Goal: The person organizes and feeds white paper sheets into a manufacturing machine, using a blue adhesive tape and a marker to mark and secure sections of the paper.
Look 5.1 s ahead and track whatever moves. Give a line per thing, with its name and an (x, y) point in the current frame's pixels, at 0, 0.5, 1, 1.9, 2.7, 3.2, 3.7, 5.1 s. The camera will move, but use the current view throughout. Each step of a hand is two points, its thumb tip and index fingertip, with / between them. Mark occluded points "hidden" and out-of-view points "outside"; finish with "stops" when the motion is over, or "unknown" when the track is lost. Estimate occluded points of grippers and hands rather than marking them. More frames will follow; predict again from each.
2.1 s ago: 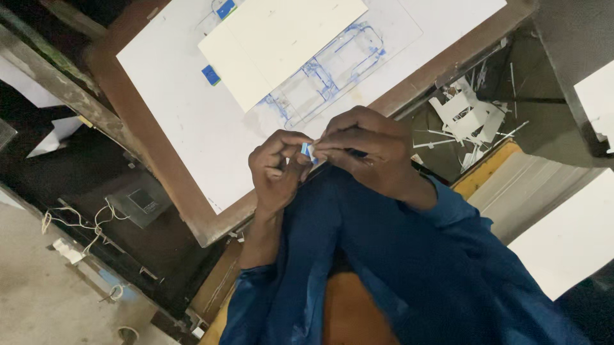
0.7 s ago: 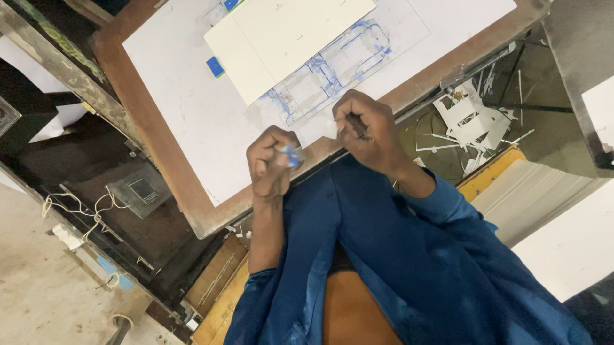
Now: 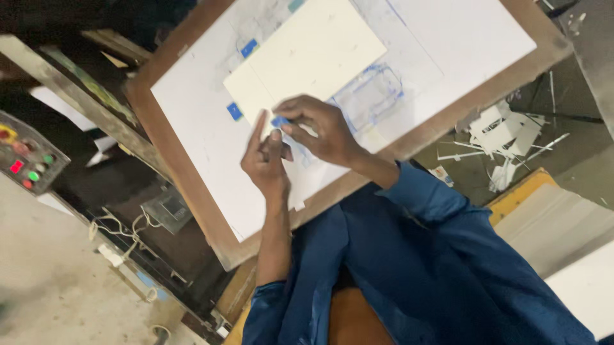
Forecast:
small blue tape piece: (279, 122) outside hidden hidden hidden hidden hidden hidden
left hand: (272, 133)/(267, 116) (198, 105)/(197, 103) (196, 131)/(194, 133) (184, 125)/(184, 129) (181, 113)/(183, 118) (189, 112)/(191, 118) (178, 98)/(174, 103) (321, 167)/(319, 163)
right hand: (286, 126)/(282, 112) outside outside outside outside outside outside (551, 234)/(559, 237)

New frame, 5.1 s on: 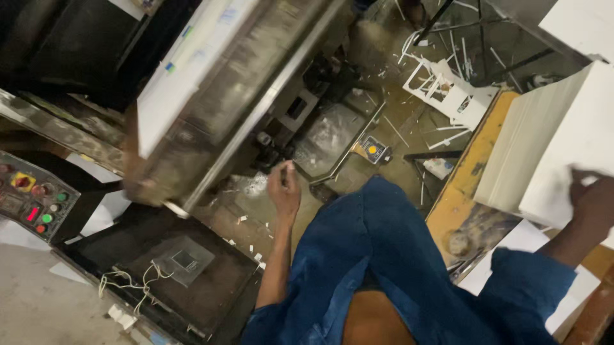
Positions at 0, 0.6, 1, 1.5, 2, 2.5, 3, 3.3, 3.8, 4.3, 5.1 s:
white paper sheet: (576, 144) outside outside (510, 103) (277, 61) (227, 57) hidden hidden hidden (176, 35) (176, 35)
white paper sheet: hidden hidden hidden (579, 161) (579, 161) (579, 161) (585, 155) (594, 170) (589, 149) (336, 22) (251, 45)
white paper sheet: hidden hidden hidden hidden hidden hidden hidden hidden hidden (580, 149) (589, 162)
left hand: (291, 168)/(289, 164) (468, 195)/(474, 184) (534, 224)/(519, 187) (440, 109)/(441, 101) (224, 83)/(219, 86) (198, 90)/(189, 91) (411, 150)/(416, 143) (528, 209)/(522, 196) (539, 175)/(527, 172) (247, 53)/(244, 48) (218, 78)/(207, 78)
right hand: (567, 169)/(581, 171) (536, 200)/(548, 196) (539, 188)/(545, 189) (540, 180)/(546, 186) (513, 183)/(521, 188) (514, 192)/(549, 189) (532, 190)/(538, 191) (545, 195)/(548, 196) (587, 180)/(582, 184) (534, 176)/(546, 185) (513, 197)/(551, 200)

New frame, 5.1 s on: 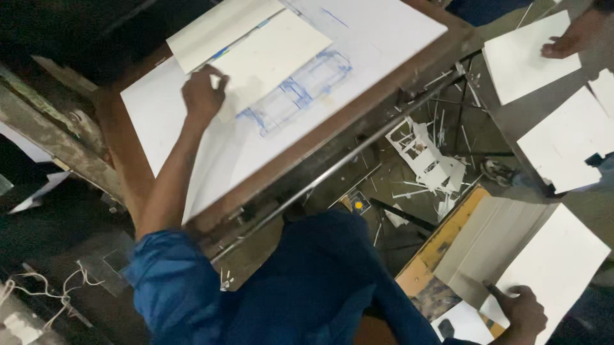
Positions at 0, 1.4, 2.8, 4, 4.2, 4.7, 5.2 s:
white paper sheet: (272, 59) hidden (483, 61) stops
white paper sheet: (552, 268) (544, 255) (279, 92) (272, 106) stops
left hand: (224, 81)/(211, 77) (473, 247)/(471, 251) (229, 97)/(214, 97) outside outside outside outside
right hand: (481, 282)/(511, 292) (499, 251)/(490, 246) (355, 143)/(356, 134) (332, 151)/(334, 141) (332, 152)/(334, 144) (336, 150)/(334, 139) (337, 152)/(338, 146)

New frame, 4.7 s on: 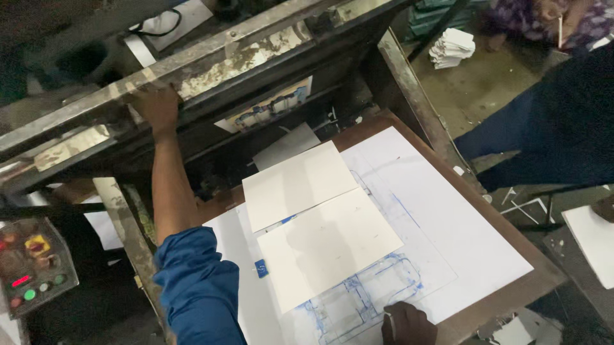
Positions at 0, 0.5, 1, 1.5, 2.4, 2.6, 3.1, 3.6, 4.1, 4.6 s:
white tape roll with green core: (140, 51) (164, 47) (256, 130) (347, 336) outside (265, 281) (199, 54) (207, 60) (207, 60) hidden
left hand: (167, 78)/(155, 82) (185, 75)/(177, 89) (263, 147)/(244, 129) (340, 339)/(350, 340) outside (244, 294)/(249, 293) (189, 51)/(188, 50) (147, 45)/(150, 52) (183, 77)/(184, 87) outside
right hand: (386, 321)/(387, 307) (385, 308)/(387, 302) (379, 315)/(383, 300) outside/(338, 330) outside outside (384, 310)/(389, 293) (374, 310)/(384, 290) (367, 313)/(376, 293) outside

